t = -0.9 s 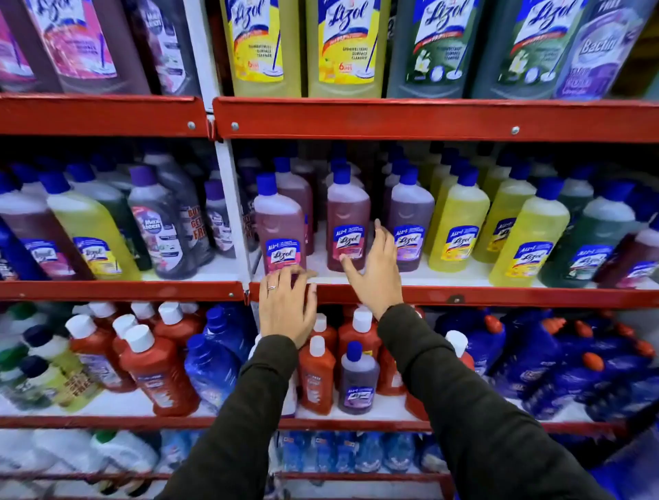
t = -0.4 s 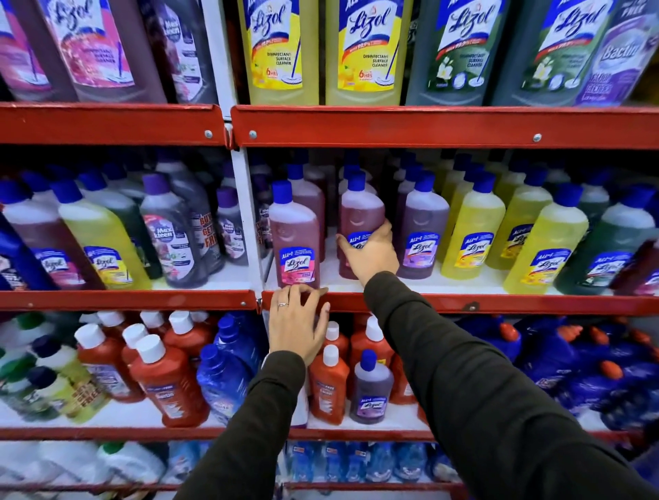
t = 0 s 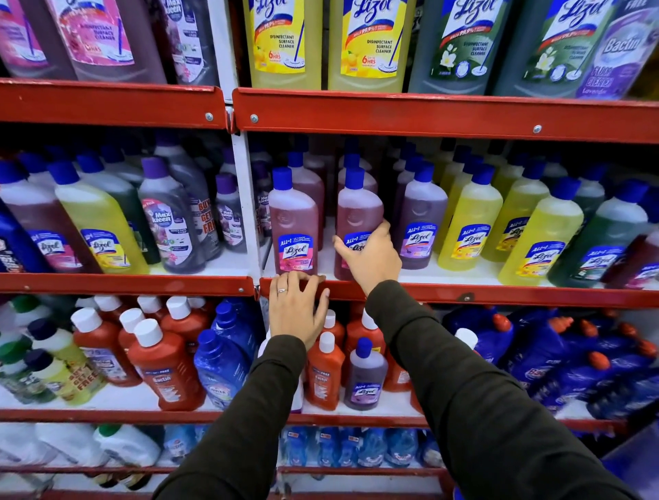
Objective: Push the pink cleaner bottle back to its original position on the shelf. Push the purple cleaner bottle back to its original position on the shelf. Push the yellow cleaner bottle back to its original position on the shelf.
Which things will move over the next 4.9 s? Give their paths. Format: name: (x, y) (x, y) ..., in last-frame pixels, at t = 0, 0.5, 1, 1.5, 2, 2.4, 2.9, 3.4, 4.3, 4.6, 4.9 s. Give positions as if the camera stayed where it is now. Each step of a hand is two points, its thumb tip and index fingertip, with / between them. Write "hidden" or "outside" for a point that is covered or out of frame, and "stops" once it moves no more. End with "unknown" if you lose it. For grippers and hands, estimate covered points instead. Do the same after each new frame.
yellow Lizol cleaner bottle: (471, 220) (471, 220) (471, 220) (471, 220) (471, 220) (473, 219) (469, 221) (474, 231) (477, 231) (474, 230) (481, 231)
left hand: (321, 292)/(311, 285) (322, 292)/(311, 288) (325, 290)/(311, 286) (326, 288)/(311, 286) (324, 287)/(310, 284) (322, 288)/(310, 283) (321, 285)/(311, 284) (320, 284)/(310, 285) (481, 239)/(457, 238) (470, 238)/(453, 241) (479, 237)/(455, 235)
right hand: (334, 236)/(377, 225) (332, 240)/(374, 231) (395, 230)/(447, 222) (392, 238)/(433, 234) (393, 247)/(435, 239) (452, 239)/(490, 237) (444, 245)/(480, 241) (450, 255)/(484, 256) (517, 246)/(493, 240) (519, 248)/(491, 248) (523, 243)/(499, 244)

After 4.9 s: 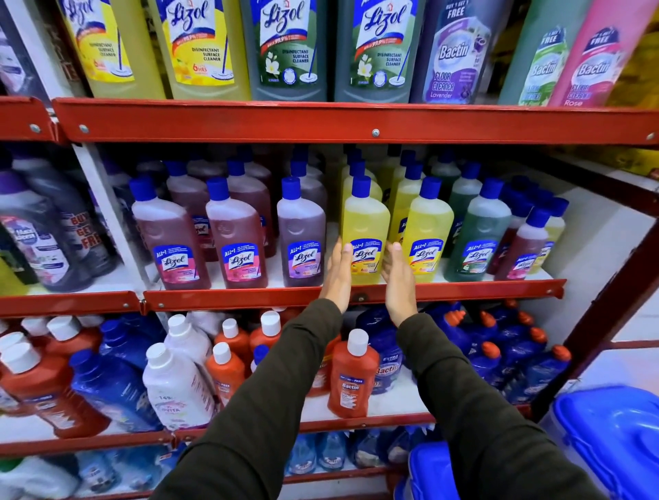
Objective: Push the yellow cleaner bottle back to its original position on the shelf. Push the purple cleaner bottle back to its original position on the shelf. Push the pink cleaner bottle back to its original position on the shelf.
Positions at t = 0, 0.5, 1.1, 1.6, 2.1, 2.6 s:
left hand: (350, 239)/(345, 237) (285, 241)/(269, 224) (285, 235)/(282, 220) (251, 256)/(254, 237) (227, 246)/(217, 230) (224, 247)/(216, 230)
right hand: (395, 242)/(378, 244) (327, 241)/(328, 231) (329, 241)/(329, 231) (332, 257)/(318, 254) (261, 250)/(265, 241) (250, 249)/(263, 242)

